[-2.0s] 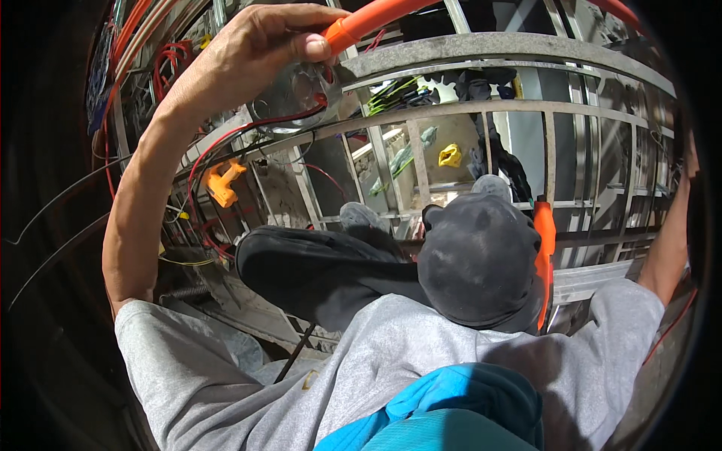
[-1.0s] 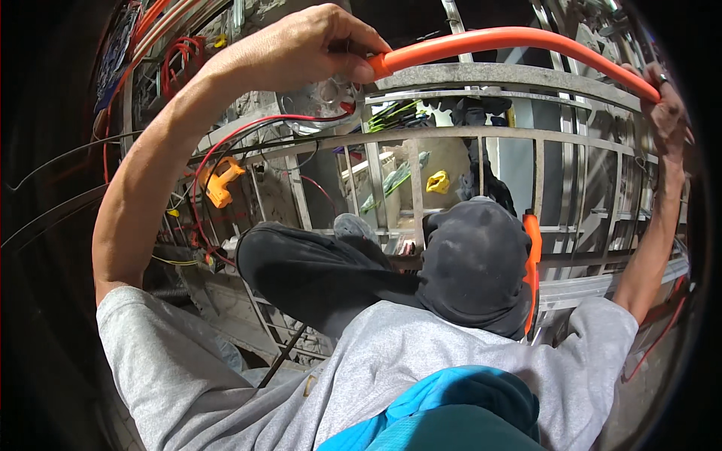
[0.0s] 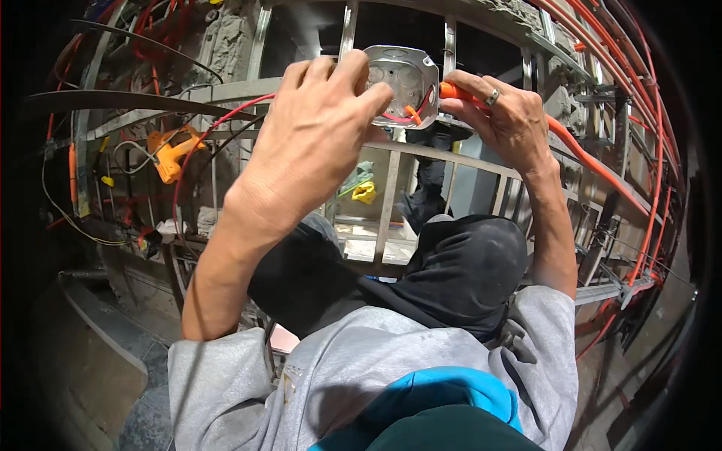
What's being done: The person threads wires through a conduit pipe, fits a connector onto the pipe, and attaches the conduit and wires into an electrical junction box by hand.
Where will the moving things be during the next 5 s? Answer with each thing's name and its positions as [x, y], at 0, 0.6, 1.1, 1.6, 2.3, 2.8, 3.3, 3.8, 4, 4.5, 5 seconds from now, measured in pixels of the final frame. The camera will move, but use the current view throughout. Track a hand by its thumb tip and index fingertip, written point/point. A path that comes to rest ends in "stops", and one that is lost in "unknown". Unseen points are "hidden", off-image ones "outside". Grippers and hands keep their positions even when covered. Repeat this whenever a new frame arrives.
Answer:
octagonal metal junction box: [395, 87] [396, 88] [394, 88] [406, 88] [410, 93] [409, 93] [410, 90] [413, 91] [413, 93] [413, 92] [407, 94]
orange conduit pipe with connector: [555, 126] [551, 133] [548, 140] [548, 137] [547, 136] [546, 133] [536, 123] [538, 119] [537, 120] [541, 121] [546, 124]
red and black wires: [243, 108] [232, 134] [232, 147] [251, 181] [274, 151] [270, 155] [282, 150] [284, 153] [284, 152] [269, 162] [264, 173]
small orange locknut ring: [413, 115] [404, 100] [397, 98] hidden hidden hidden hidden hidden hidden hidden hidden
left hand: [372, 116]/[381, 92] [336, 115]/[355, 103] [331, 121]/[347, 111] [409, 105]/[422, 82] [417, 96]/[412, 86] [418, 95]/[417, 84] [418, 92]/[417, 88] [419, 100]/[423, 89] [419, 96]/[422, 88] [417, 88]/[416, 83] [407, 89]/[408, 80]
right hand: [446, 109]/[446, 73] [448, 109]/[448, 76] [442, 119]/[443, 83] [439, 121]/[435, 87] [439, 122]/[434, 89] [438, 124]/[439, 94] [439, 118]/[441, 87] [445, 122]/[440, 94] [445, 121]/[439, 94] [440, 113]/[448, 83] [437, 114]/[441, 82]

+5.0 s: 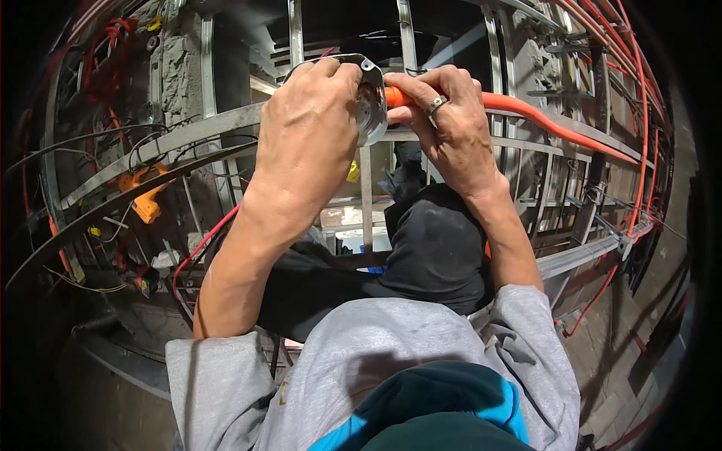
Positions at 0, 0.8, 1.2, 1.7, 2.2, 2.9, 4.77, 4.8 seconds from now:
octagonal metal junction box: [357, 99] [352, 99] [360, 104] [365, 94] [357, 102] [354, 101] [327, 104] [325, 105]
red and black wires: [229, 218] [196, 255] [202, 250] [207, 238] [258, 208] [280, 192] [304, 102] [302, 102]
left hand: [356, 94]/[355, 83] [345, 132]/[364, 48] [366, 129]/[369, 56] [358, 96]/[366, 71] [371, 93]/[354, 78] [375, 123]/[357, 97] [337, 146]/[320, 104] [337, 145]/[320, 104]
right hand: [394, 113]/[393, 78] [397, 104]/[387, 78] [405, 107]/[389, 77] [403, 107]/[391, 77] [395, 111]/[388, 79] [405, 111]/[394, 81] [391, 110]/[403, 91] [391, 111]/[403, 92]

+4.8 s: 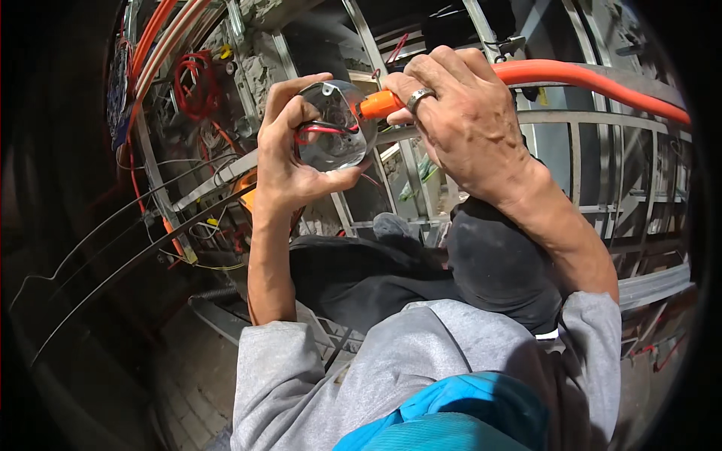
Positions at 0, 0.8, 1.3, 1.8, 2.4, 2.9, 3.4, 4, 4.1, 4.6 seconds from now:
octagonal metal junction box: [334, 124] [340, 121] [338, 123] [339, 121] [343, 121] [340, 123] [347, 114] [336, 128] [339, 123] [338, 119]
orange conduit pipe with connector: [553, 71] [559, 71] [564, 77] [567, 78] [552, 76] [550, 82] [557, 80] [569, 88] [561, 83] [570, 84]
red and black wires: [310, 129] [315, 126] [313, 127] [314, 121] [315, 117] [308, 160] [323, 166] [330, 113] [332, 111] [336, 134]
small orange locknut ring: hidden [306, 136] [306, 136] [306, 130] [310, 121] [313, 114] [324, 110] hidden hidden hidden
left hand: [359, 158]/[325, 126] [367, 157]/[347, 111] [369, 160]/[341, 117] [368, 156]/[326, 124] [373, 153]/[333, 106] [273, 86]/[320, 45] [306, 51]/[358, 59] [348, 115]/[331, 91] [351, 118]/[342, 95] [344, 142]/[343, 132]
right hand: [397, 115]/[405, 90] [400, 112]/[399, 85] [401, 114]/[402, 85] [398, 117]/[399, 87] [398, 120]/[394, 89] [403, 118]/[385, 81] [409, 110]/[403, 80] [413, 110]/[407, 77] [410, 111]/[405, 78] [405, 106]/[401, 78]

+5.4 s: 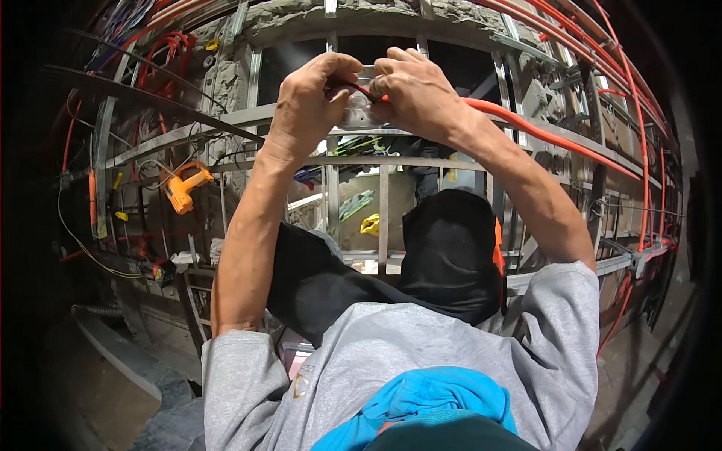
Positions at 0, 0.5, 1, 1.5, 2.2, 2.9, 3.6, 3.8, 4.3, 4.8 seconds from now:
orange conduit pipe with connector: [504, 114] [500, 113] [504, 120] [498, 111] [498, 111] [483, 108] [465, 111] [474, 113] [517, 126] [520, 123]
red and black wires: [345, 83] [342, 87] [348, 86] [356, 117] [333, 118] [237, 192] [243, 178] [242, 182] [332, 90] [362, 100]
small orange locknut ring: hidden [333, 96] [336, 90] [346, 126] [340, 120] [348, 103] [351, 86] [366, 87] [377, 105] [377, 101]
left hand: [349, 90]/[357, 66] [337, 108]/[324, 107] [331, 102]/[326, 98] [320, 154]/[346, 127] [335, 128]/[331, 122] [352, 111]/[338, 112] [342, 99]/[337, 94] [341, 96]/[335, 94] [336, 93]/[325, 80] [379, 101]/[370, 59]
right hand: [374, 107]/[380, 97] [374, 109]/[383, 97] [406, 88]/[395, 75] [409, 142]/[400, 130] [384, 119]/[380, 107] [407, 79]/[394, 82] [345, 106]/[337, 85] [359, 106]/[350, 88] [379, 107]/[364, 81] [422, 98]/[420, 64]

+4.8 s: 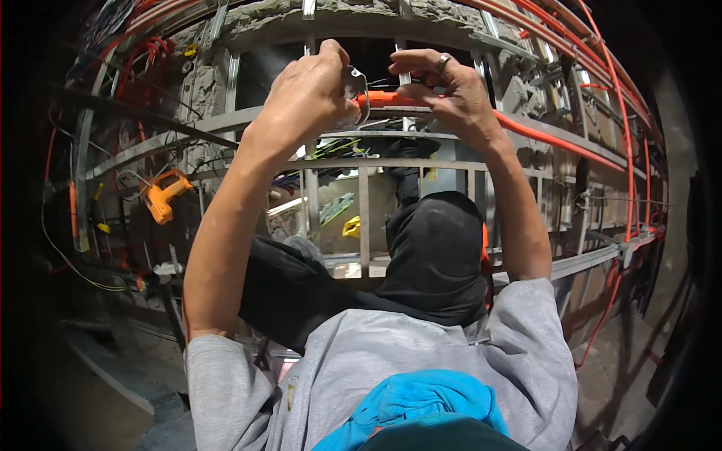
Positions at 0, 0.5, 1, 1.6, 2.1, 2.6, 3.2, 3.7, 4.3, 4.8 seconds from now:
octagonal metal junction box: [342, 96] [337, 96] [341, 96] [341, 97] [343, 98] [334, 92] [312, 89] [344, 98] [346, 97] [335, 98]
orange conduit pipe with connector: [502, 120] [489, 112] [486, 110] [486, 110] [482, 108] [486, 112] [486, 111] [489, 110] [493, 108] [486, 116]
red and black wires: [338, 101] [237, 171] [257, 142] [229, 185] [233, 175] hidden hidden [242, 179] hidden hidden
left hand: [356, 102]/[347, 59] [353, 121]/[348, 100] [360, 112]/[353, 93] [354, 100]/[348, 94] [357, 98]/[350, 88] [343, 100]/[340, 86] [320, 91]/[317, 80] [360, 104]/[338, 75] [360, 98]/[344, 68] [347, 97]/[341, 73]
right hand: [400, 97]/[398, 62] [387, 111]/[385, 89] [387, 114]/[385, 90] [388, 115]/[385, 91] [388, 115]/[385, 91] [379, 112]/[375, 97] [367, 111]/[361, 98] [388, 111]/[383, 93] [421, 163]/[422, 149] [511, 136]/[510, 120]

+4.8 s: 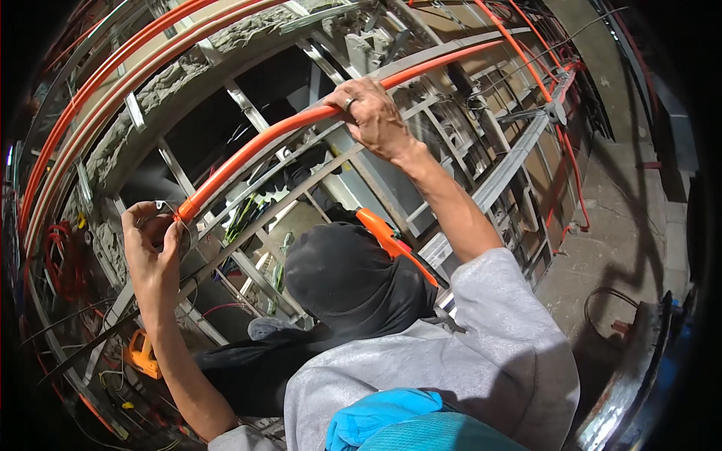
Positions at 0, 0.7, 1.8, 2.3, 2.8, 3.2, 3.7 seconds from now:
orange conduit pipe with connector: [310, 116] [298, 124] [308, 121] [307, 119] [311, 117] [291, 128] [289, 123]
left hand: [175, 222]/[158, 205] [195, 218]/[163, 196] [181, 225]/[150, 192] [187, 223]/[158, 187] [189, 221]/[159, 188] [185, 220]/[156, 188] [187, 213]/[158, 189]
right hand: [344, 115]/[331, 102] [326, 133]/[313, 105] [323, 130]/[316, 109] [341, 123]/[322, 103] [347, 116]/[327, 98] [319, 122]/[312, 105] [299, 144]/[274, 116]

